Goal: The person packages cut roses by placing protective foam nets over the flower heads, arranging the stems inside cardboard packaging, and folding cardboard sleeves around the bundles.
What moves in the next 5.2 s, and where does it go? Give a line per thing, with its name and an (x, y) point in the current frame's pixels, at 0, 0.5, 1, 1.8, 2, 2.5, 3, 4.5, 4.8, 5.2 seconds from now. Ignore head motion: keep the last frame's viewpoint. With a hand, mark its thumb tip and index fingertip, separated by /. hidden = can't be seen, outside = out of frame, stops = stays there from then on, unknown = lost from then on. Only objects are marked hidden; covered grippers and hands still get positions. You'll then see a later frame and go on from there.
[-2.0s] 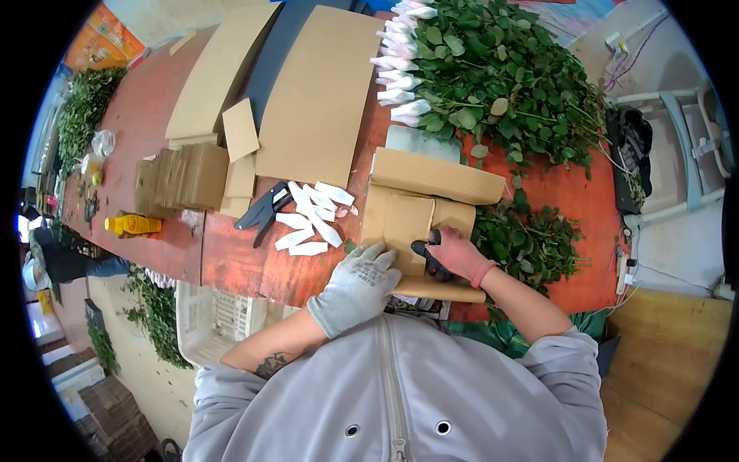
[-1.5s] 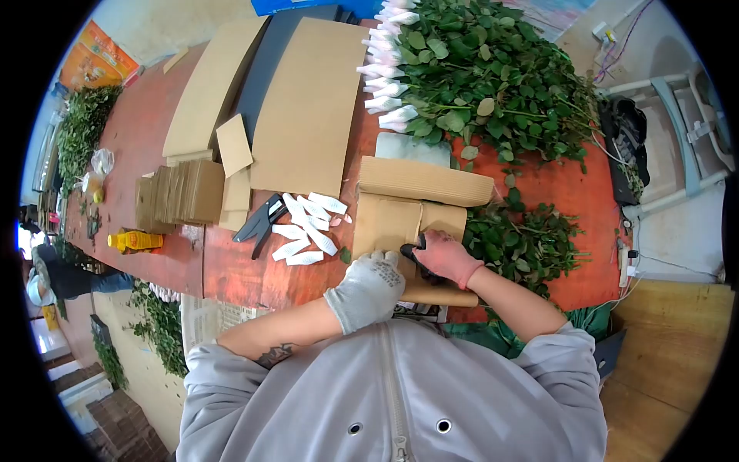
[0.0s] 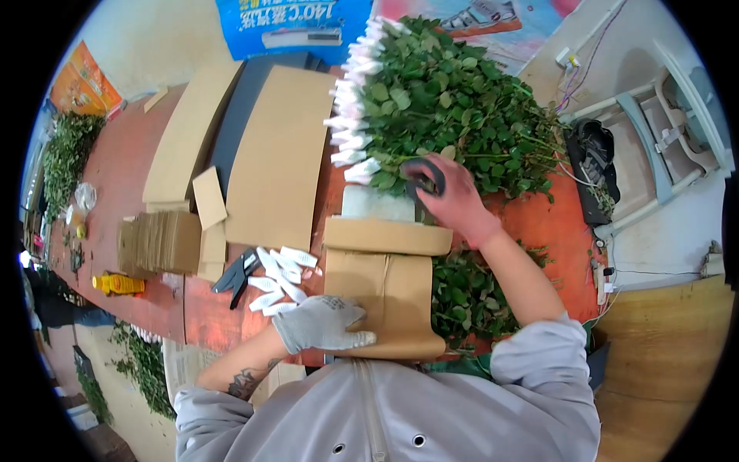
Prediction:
pink rose with leafy stem: hidden hidden hidden hidden hidden hidden hidden hidden (399, 118) (513, 76)
white foam net: hidden hidden hidden hidden hidden hidden hidden hidden (375, 112) (484, 63)
bunch of netted roses: (421, 98) (409, 91) (422, 81) (417, 92) (414, 100) (465, 50) (466, 76) (421, 138) (421, 138) hidden
left hand: (370, 342)/(357, 317) (367, 331)/(358, 314) (364, 321)/(360, 301) (362, 313)/(358, 293) (361, 309)/(358, 288) (361, 324)/(364, 307) (461, 122)/(442, 108) (280, 208)/(290, 199) (282, 221)/(295, 202) (316, 218)/(327, 200)
right hand: (414, 191)/(410, 174) (398, 121)/(399, 99) (426, 101)/(432, 78) (398, 109)/(406, 80) (400, 125)/(399, 91) (481, 55)/(498, 40) (478, 73)/(481, 52) (447, 164)/(443, 153) (419, 144)/(409, 116) (516, 90)/(520, 70)

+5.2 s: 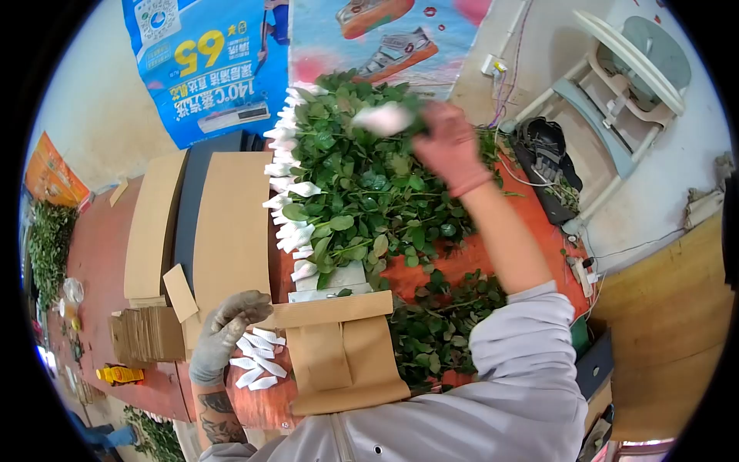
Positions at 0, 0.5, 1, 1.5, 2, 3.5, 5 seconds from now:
pink rose with leafy stem: (413, 121) (690, 169) (368, 371) (364, 367) (357, 366) (354, 368) (354, 377)
white foam net: (381, 119) hidden (322, 378) (326, 371) (325, 372) (324, 372) (323, 386)
left hand: (245, 323)/(258, 298) (258, 358)/(262, 343) (296, 409)/(296, 394) (303, 361)/(293, 364) (307, 365)/(299, 365) (304, 364)/(301, 372) (309, 359)/(296, 360)
right hand: (420, 136)/(420, 112) (707, 185)/(714, 178) (372, 376)/(358, 370) (361, 381)/(347, 358) (357, 380)/(343, 361) (360, 382)/(349, 364) (358, 386)/(341, 371)

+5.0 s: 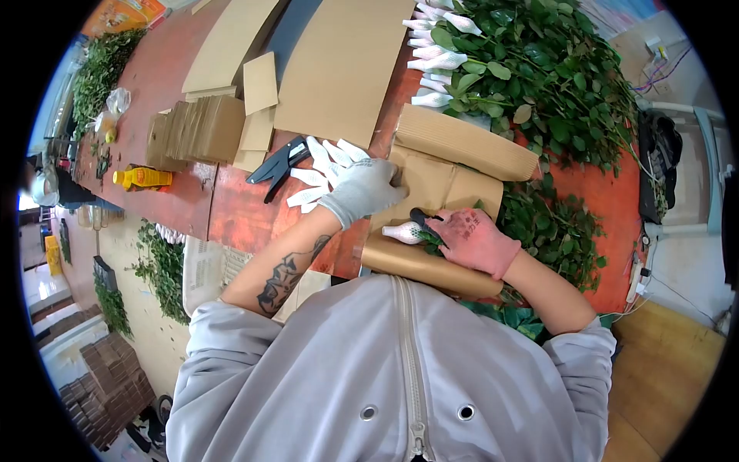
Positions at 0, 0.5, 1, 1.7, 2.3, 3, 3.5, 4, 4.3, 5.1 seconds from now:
pink rose with leafy stem: hidden hidden hidden (486, 35) hidden (447, 219) (445, 218) (442, 219) (444, 219) (456, 225)
white foam net: (462, 23) (462, 23) (462, 23) (462, 23) hidden (410, 215) (410, 214) (365, 206) (340, 202) hidden
left hand: (406, 193)/(386, 189) (382, 234)/(386, 222) (385, 259)/(391, 226) (421, 276)/(420, 244) (423, 274)/(416, 249) (414, 274)/(409, 248) (393, 214)/(395, 205) (353, 225)/(354, 209) (395, 272)/(399, 246) (415, 253)/(413, 214)
right hand: (443, 250)/(432, 224) (444, 242)/(431, 222) (445, 241)/(431, 223) (486, 35)/(482, 30) unknown

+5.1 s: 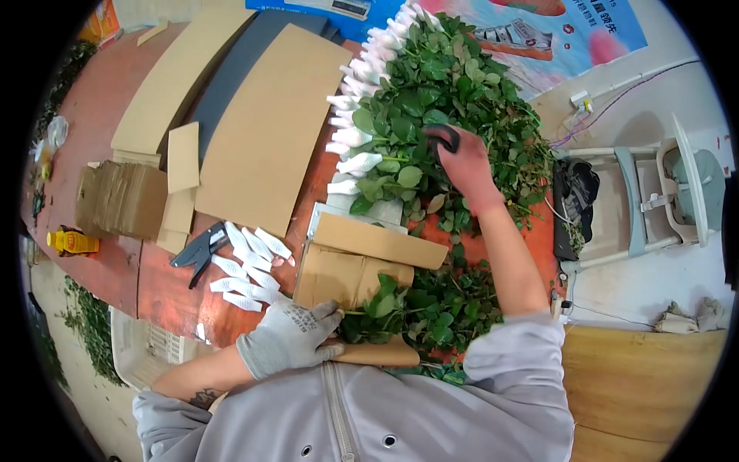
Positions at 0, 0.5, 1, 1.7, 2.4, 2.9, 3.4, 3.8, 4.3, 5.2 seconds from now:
pink rose with leafy stem: hidden hidden (439, 52) (681, 139) (364, 292) (357, 292) stops
white foam net: hidden hidden hidden hidden (331, 281) (328, 285) (330, 285) (262, 234) (279, 229) (279, 229)
left hand: (339, 350)/(332, 312) (339, 349)/(336, 313) (340, 346)/(338, 313) (348, 350)/(336, 325) (339, 355)/(319, 338) (335, 349)/(326, 331) (312, 295)/(314, 289) (268, 272)/(272, 253) (314, 284)/(322, 260) (325, 292)/(331, 272)
right hand: (436, 150)/(427, 139) (422, 135)/(426, 127) (439, 60)/(434, 54) (687, 149)/(687, 146) (386, 306)/(373, 289) (380, 308)/(363, 288) (375, 303)/(361, 284) (375, 304)/(359, 286) (391, 287)/(377, 272) (379, 306)/(362, 286)

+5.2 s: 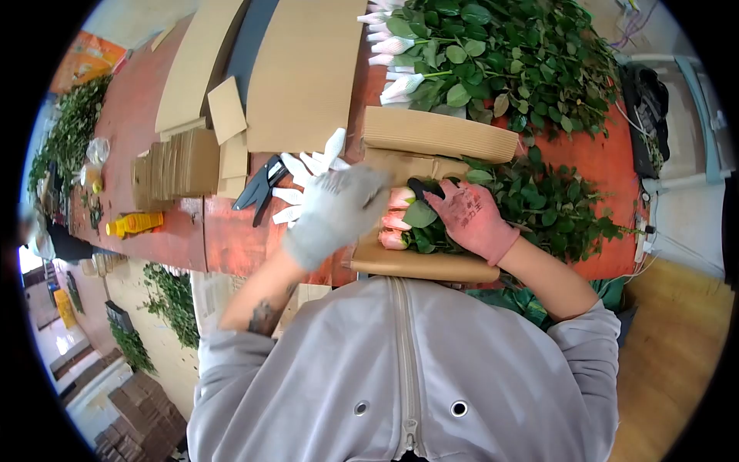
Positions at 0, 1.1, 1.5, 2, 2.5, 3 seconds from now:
pink rose with leafy stem: hidden outside outside (512, 20) (461, 185) (449, 187)
left hand: (382, 193)/(388, 173) (401, 224)/(397, 214) (408, 224)/(401, 214) (417, 234)/(409, 218) (409, 247)/(399, 227) (408, 245)/(396, 226)
right hand: (451, 212)/(429, 191) outside outside (622, 124)/(622, 65) (473, 204)/(460, 185) (472, 203)/(450, 170)

